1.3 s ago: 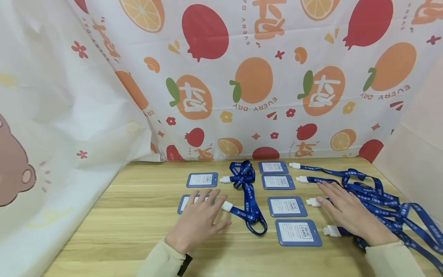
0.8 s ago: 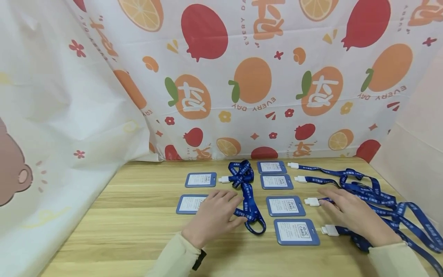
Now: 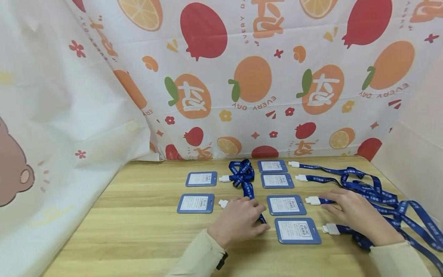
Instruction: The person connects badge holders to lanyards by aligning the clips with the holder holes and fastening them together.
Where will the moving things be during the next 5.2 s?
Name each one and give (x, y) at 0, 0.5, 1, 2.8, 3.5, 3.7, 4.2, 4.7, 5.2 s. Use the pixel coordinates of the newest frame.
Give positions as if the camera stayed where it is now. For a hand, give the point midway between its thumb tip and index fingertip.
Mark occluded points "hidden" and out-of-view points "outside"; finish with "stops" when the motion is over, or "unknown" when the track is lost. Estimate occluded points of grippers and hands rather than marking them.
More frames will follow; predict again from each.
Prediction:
blue lanyard with white clip: (333, 229) (333, 229) (333, 229) (333, 229) (332, 228) (331, 228) (330, 227) (327, 224) (323, 221)
left hand: (256, 220) (264, 226) (270, 230) (271, 237) (270, 237) (270, 237) (270, 232) stops
right hand: (309, 204) (308, 205) (306, 204) (313, 217) (320, 231) (321, 232) (320, 229) (316, 227) (312, 225)

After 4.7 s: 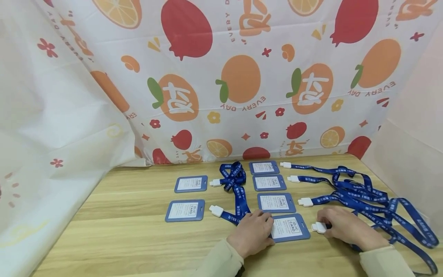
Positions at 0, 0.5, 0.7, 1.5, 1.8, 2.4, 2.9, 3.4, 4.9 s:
blue lanyard with white clip: (320, 227) (316, 224) (316, 224) (315, 224) (314, 224) (313, 224) stops
right hand: (310, 230) (306, 228) (305, 227) (305, 226) (304, 226) (302, 227) stops

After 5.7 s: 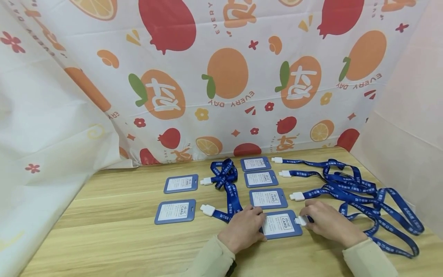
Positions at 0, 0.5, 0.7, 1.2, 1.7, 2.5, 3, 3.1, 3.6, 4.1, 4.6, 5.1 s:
left hand: (255, 232) (256, 232) (255, 232) (257, 231) (259, 221) (255, 209) (250, 207) (250, 207) (248, 206) stops
right hand: (292, 225) (292, 225) (291, 224) (292, 224) (293, 213) (292, 197) (282, 192) (282, 191) (286, 195) (285, 198) (284, 198) (282, 196)

